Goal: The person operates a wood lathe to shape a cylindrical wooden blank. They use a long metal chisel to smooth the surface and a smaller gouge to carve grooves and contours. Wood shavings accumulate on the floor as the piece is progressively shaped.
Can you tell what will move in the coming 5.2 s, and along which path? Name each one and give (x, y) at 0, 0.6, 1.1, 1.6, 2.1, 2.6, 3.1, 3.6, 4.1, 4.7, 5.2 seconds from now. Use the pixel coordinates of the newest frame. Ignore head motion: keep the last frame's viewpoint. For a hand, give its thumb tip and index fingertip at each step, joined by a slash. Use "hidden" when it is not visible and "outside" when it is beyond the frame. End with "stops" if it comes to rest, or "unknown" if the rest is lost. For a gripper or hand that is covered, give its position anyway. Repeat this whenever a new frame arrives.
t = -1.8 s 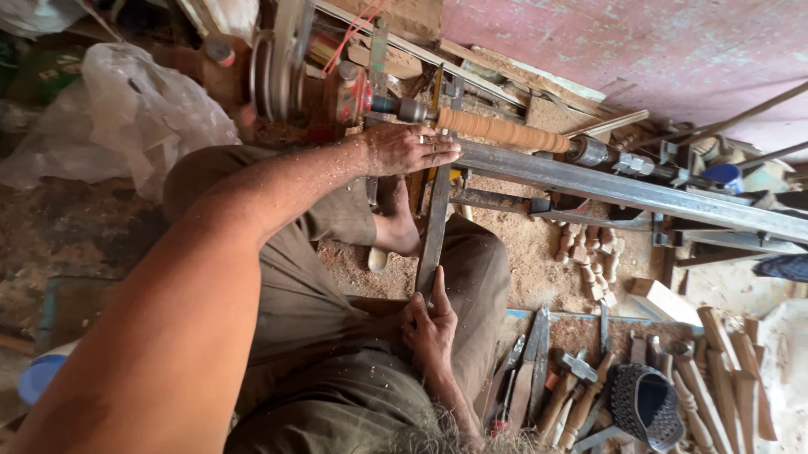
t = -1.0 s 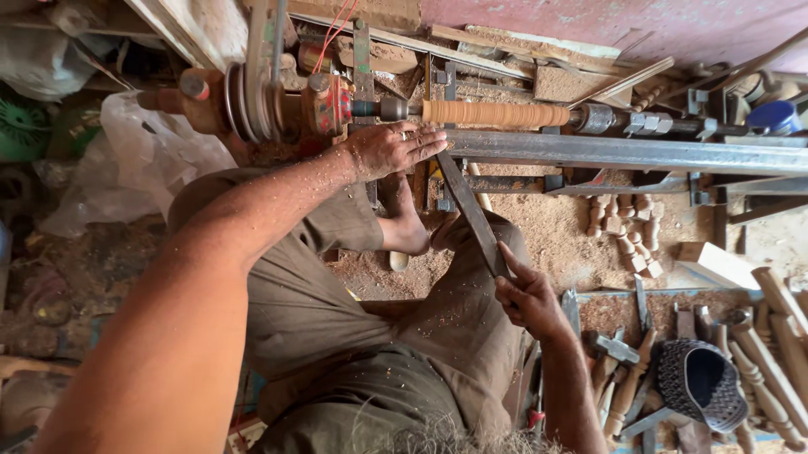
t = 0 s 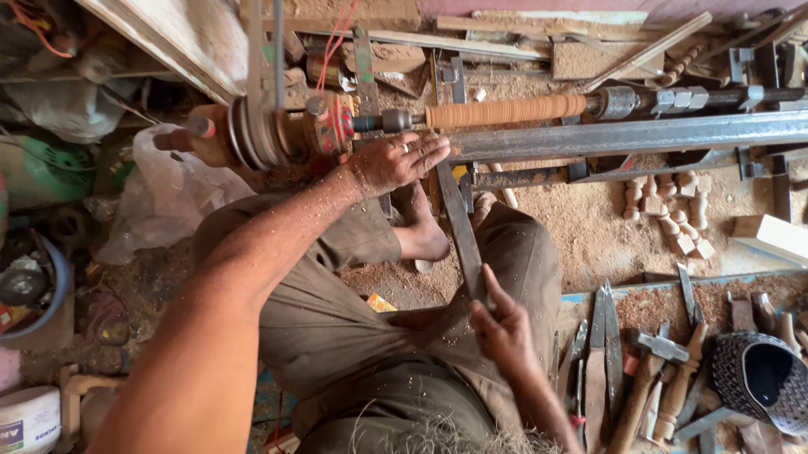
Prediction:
long flat metal chisel: (462, 233) (446, 239) (442, 239) (460, 230) (471, 228) (480, 222) (488, 218) (451, 232) (439, 233) (478, 228) (490, 220)
left hand: (421, 159)/(449, 148) (419, 159)/(452, 148) (421, 162)/(452, 148) (420, 160)/(452, 148) (417, 162)/(450, 149) (417, 161)/(450, 148) (417, 161)/(449, 147) (419, 160)/(449, 148) (423, 157)/(453, 145) (444, 156)/(468, 143) (426, 148)/(462, 141)
right hand: (475, 307)/(487, 269) (441, 308)/(461, 271) (433, 312)/(454, 276) (470, 307)/(483, 269) (491, 300)/(498, 262) (509, 291)/(510, 253) (522, 283)/(519, 245) (456, 308)/(472, 270) (427, 306)/(450, 270) (491, 306)/(499, 264) (524, 291)/(527, 252)

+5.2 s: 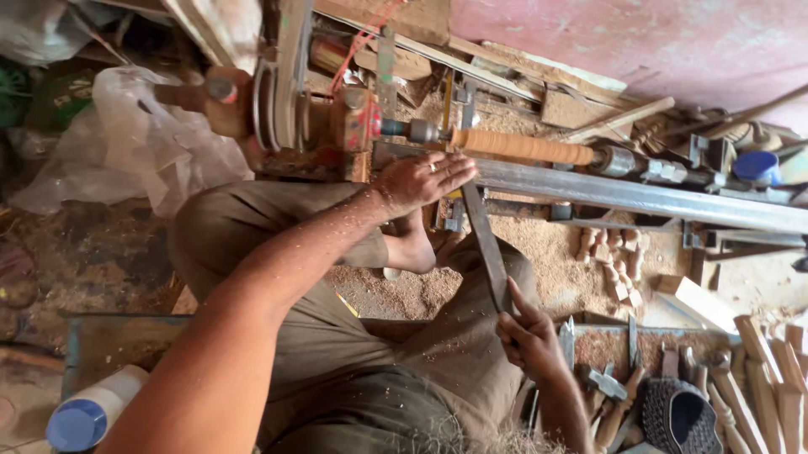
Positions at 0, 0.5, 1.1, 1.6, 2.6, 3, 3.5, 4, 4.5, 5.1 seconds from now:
long flat metal chisel: (486, 245) (449, 254) (435, 252) (462, 252) (480, 245) (475, 245) (448, 246) (431, 247) (467, 243) (481, 240)
left hand: (438, 163)/(476, 166) (435, 178)/(468, 169) (438, 178)/(465, 166) (436, 177)/(465, 166) (426, 173)/(462, 166) (427, 172)/(460, 162) stops
right hand: (506, 316)/(512, 279) (434, 323)/(456, 287) (416, 318)/(440, 284) (464, 323)/(476, 286) (500, 313)/(501, 274) (491, 315)/(493, 276) (443, 323)/(460, 287) (412, 320)/(437, 285) (480, 313)/(486, 277) (504, 306)/(504, 268)

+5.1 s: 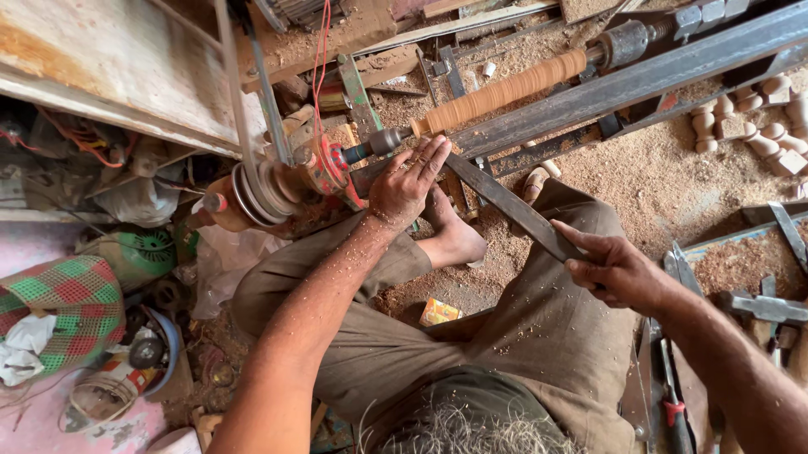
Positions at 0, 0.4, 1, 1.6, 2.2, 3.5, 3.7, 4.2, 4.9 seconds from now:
long flat metal chisel: (511, 207) (494, 217) (458, 236) (451, 241) (447, 244) (447, 241) (448, 242) (454, 241) (488, 227)
left hand: (423, 168)/(447, 143) (425, 170)/(444, 142) (419, 168)/(443, 141) (432, 184)/(445, 148) (432, 192)/(446, 148) (430, 171)/(449, 144) stops
right hand: (567, 266)/(555, 223) (541, 287)/(538, 245) (468, 312)/(483, 268) (450, 317)/(469, 274) (442, 320)/(465, 275) (441, 315)/(463, 273) (441, 316)/(463, 272) (453, 315)/(474, 270) (520, 301)/(524, 253)

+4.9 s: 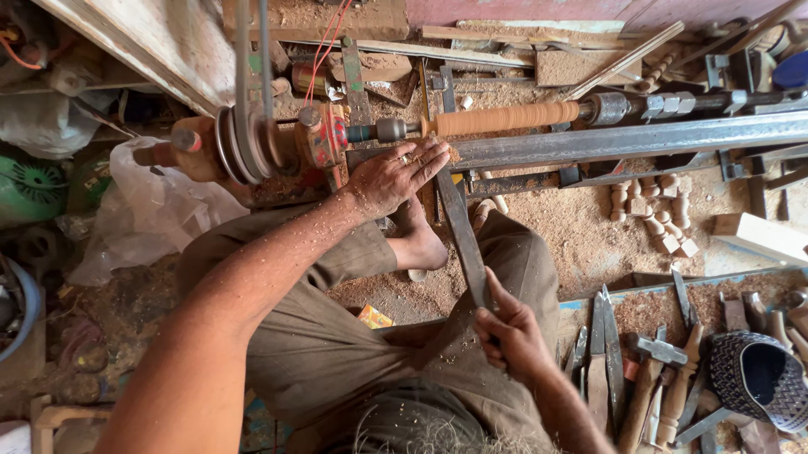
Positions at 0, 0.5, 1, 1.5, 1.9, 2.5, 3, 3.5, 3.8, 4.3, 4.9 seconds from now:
long flat metal chisel: (463, 237) (478, 232) (478, 228) (485, 245) (503, 233) (524, 205) (497, 229) (507, 245) (529, 236) (553, 223) (507, 240)
left hand: (415, 175)/(447, 152) (409, 174)/(447, 150) (404, 174)/(442, 155) (455, 176)/(488, 163) (450, 172)/(481, 156) (447, 168)/(474, 151) (441, 168)/(471, 154) (483, 160)/(516, 160) (490, 167)/(525, 160) (483, 159)/(515, 156) (483, 164)/(517, 157)
right hand: (480, 311)/(488, 268) (510, 300)/(508, 256) (508, 302)/(511, 260) (482, 321)/(501, 284) (527, 309)/(531, 270) (580, 260)/(565, 228) (527, 306)/(528, 267) (502, 318)/(518, 283) (535, 308)/(545, 275) (590, 288)/(582, 260) (502, 313)/(518, 280)

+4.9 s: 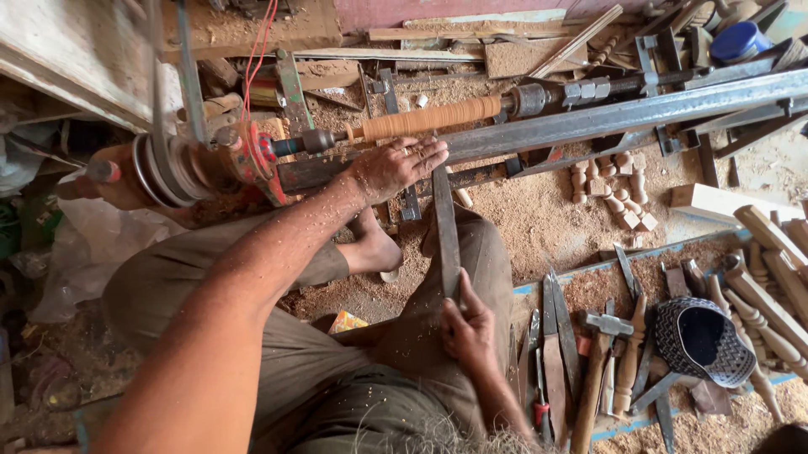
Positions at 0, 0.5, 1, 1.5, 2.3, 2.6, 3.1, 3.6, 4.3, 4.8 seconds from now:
long flat metal chisel: (447, 233) (485, 211) (441, 232) (476, 223) (453, 230) (455, 227) (475, 214) (451, 230) stops
left hand: (418, 162)/(448, 153) (417, 161)/(444, 150) (418, 163)/(449, 153) (420, 158)/(452, 150) (423, 153)/(453, 146) (417, 159)/(447, 149) (409, 153)/(441, 146) (414, 160)/(444, 149) (414, 156)/(443, 147) (403, 156)/(433, 150)
right hand: (447, 305)/(461, 271) (528, 272)/(519, 245) (435, 307)/(453, 273) (504, 296)/(508, 262) (456, 306)/(466, 273) (472, 301)/(479, 267) (519, 280)/(514, 251) (461, 305)/(470, 267) (473, 302)/(478, 268) (477, 297)/(479, 262)

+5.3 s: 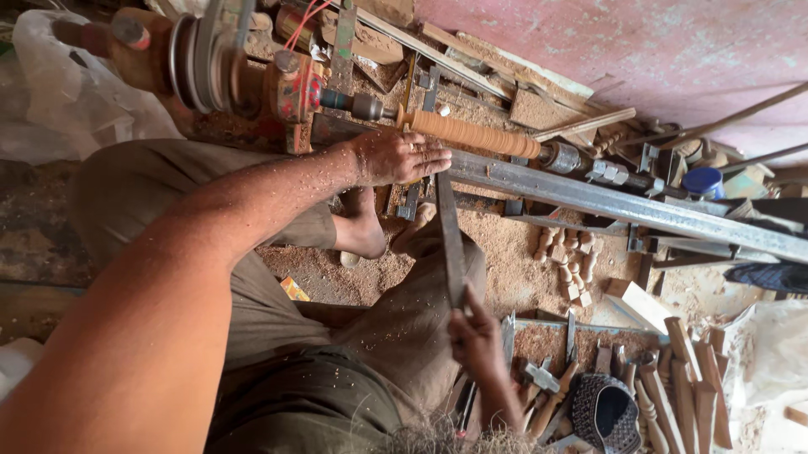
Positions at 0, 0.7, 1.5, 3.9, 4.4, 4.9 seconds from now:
long flat metal chisel: (451, 237) (459, 232) (424, 238) (463, 393) stops
small red-handled gouge: (466, 412) (466, 412) (466, 412) (466, 412) (449, 436) (412, 224)
left hand: (423, 162)/(450, 162) (425, 162)/(449, 159) (413, 161)/(441, 160) (415, 182)/(409, 175) (411, 266)/(418, 253) (390, 221)/(416, 177)
right hand: (455, 314)/(463, 284) (481, 307)/(482, 277) (418, 311)/(434, 279) outside (417, 447)/(432, 436) (396, 242)/(418, 210)

